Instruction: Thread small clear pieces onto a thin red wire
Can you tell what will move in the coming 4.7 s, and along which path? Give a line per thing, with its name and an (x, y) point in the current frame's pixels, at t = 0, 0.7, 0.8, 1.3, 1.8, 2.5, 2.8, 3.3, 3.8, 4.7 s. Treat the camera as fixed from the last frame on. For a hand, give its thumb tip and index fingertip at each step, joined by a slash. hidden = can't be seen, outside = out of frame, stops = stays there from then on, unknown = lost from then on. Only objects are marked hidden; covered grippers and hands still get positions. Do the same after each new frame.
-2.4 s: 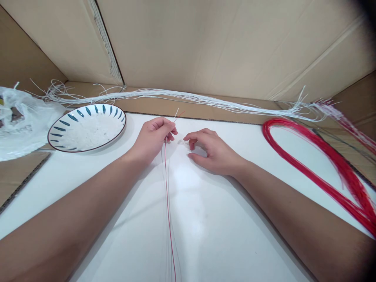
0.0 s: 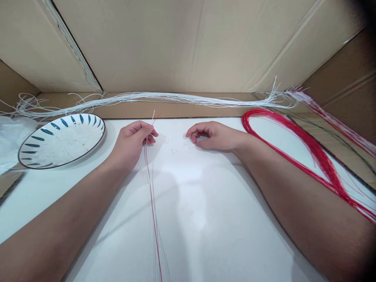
right hand: (201, 145)/(188, 140) (196, 151)/(182, 143) (196, 151)/(182, 144) (196, 155)/(181, 143) (195, 152)/(181, 146) (198, 151)/(183, 146) (195, 153)/(182, 142) (192, 153)/(178, 143) (192, 150)/(180, 142) (188, 149)/(178, 145)

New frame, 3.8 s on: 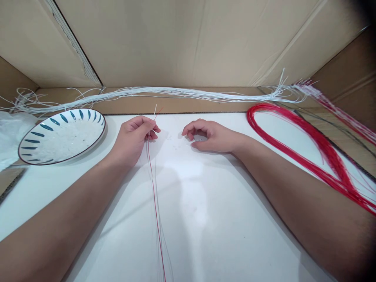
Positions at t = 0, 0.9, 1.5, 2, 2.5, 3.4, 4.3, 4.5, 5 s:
right hand: (195, 146)/(183, 138) (191, 145)/(180, 142) (196, 145)/(182, 141) (196, 145)/(181, 141) (195, 148)/(180, 146) (192, 148)/(189, 156) (188, 151)/(174, 152) (190, 147)/(181, 153) (178, 150)/(168, 140)

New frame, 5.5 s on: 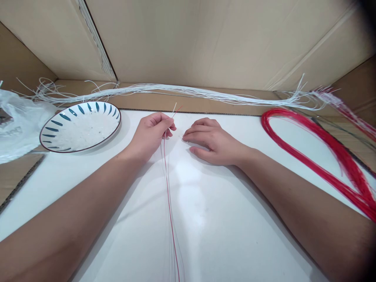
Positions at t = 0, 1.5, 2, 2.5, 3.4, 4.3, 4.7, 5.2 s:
thin red and white wire strands: (168, 191) (180, 190) (187, 185) (175, 190) (174, 188) (183, 191) (184, 191) (190, 191)
left hand: (173, 121)/(173, 127) (175, 120)/(173, 127) (172, 114)/(178, 121) (172, 114)/(174, 115) (199, 152)/(195, 159) (199, 148)/(191, 154) (200, 149)/(194, 156) (204, 150)/(199, 157)
right hand: (192, 148)/(183, 143) (181, 136)/(175, 143) (84, 130)/(88, 134) (136, 162)/(149, 167) (196, 149)/(195, 155) (197, 149)/(200, 147) (199, 146)/(200, 147) (201, 143)/(200, 150)

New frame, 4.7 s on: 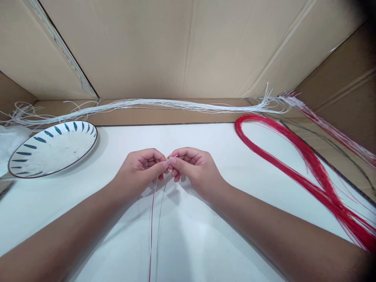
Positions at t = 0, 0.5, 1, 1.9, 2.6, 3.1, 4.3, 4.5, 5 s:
thin red and white wire strands: (153, 208) (158, 207) (156, 208) (154, 210) (153, 208) (142, 211) (144, 213) (144, 212) (145, 215)
left hand: (171, 163)/(166, 170) (173, 164)/(170, 171) (169, 165)/(163, 172) (171, 166)/(168, 173) (175, 161)/(169, 170) (169, 155)/(167, 162) (162, 157)/(161, 163) (160, 155)/(161, 163) (163, 161)/(161, 170)
right hand: (165, 162)/(169, 161) (165, 159)/(170, 164) (166, 159)/(169, 164) (168, 158)/(166, 166) (171, 157)/(172, 161) (170, 156)/(172, 161) (192, 150)/(190, 153) (184, 148)/(185, 149) (174, 163)/(175, 157)

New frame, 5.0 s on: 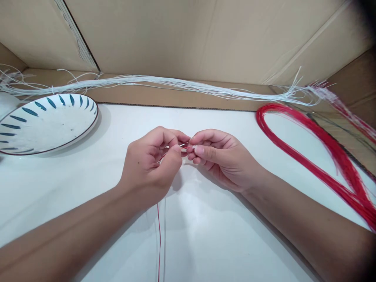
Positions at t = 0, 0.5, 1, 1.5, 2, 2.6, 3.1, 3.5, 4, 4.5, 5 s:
thin red and white wire strands: (158, 210) (157, 213) (156, 211) (156, 211) (156, 211) (156, 212) (157, 212) (156, 212) (166, 211) (168, 207) (180, 209)
left hand: (180, 146)/(178, 158) (183, 150)/(182, 160) (183, 149)/(181, 159) (182, 147)/(180, 159) (183, 148)/(181, 160) (183, 154)/(184, 162) (187, 154)/(190, 163) (187, 154)/(192, 164) (189, 152)/(193, 161) (191, 151)/(191, 159) (194, 153)/(193, 148)
right hand: (195, 149)/(197, 142) (191, 150)/(197, 146) (191, 153)/(198, 148) (190, 154)/(200, 150) (191, 153)/(199, 147) (191, 153)/(197, 148) (191, 153)/(195, 147) (191, 152)/(194, 149) (191, 148)/(199, 137) (195, 144)/(196, 145) (199, 146)/(200, 154)

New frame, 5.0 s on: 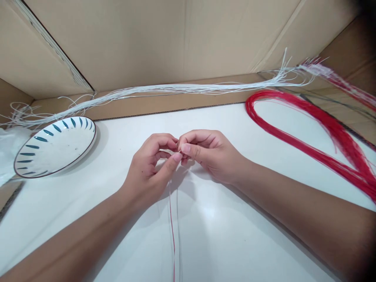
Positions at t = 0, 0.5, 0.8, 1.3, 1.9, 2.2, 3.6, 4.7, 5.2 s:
left hand: (181, 155)/(179, 151) (176, 153)/(176, 159) (173, 152)/(173, 159) (181, 157)/(178, 166) (186, 160)/(181, 170) (186, 161)/(181, 170) (184, 161)/(181, 171) (181, 164)/(181, 170) (179, 165)/(180, 171)
right hand: (179, 149)/(184, 155) (180, 142)/(182, 143) (196, 160)/(196, 160) (184, 152)/(188, 150) (184, 149)/(182, 149) (184, 149)/(184, 149) (182, 151)/(184, 150) (181, 154)/(180, 152) (181, 153)/(181, 152)

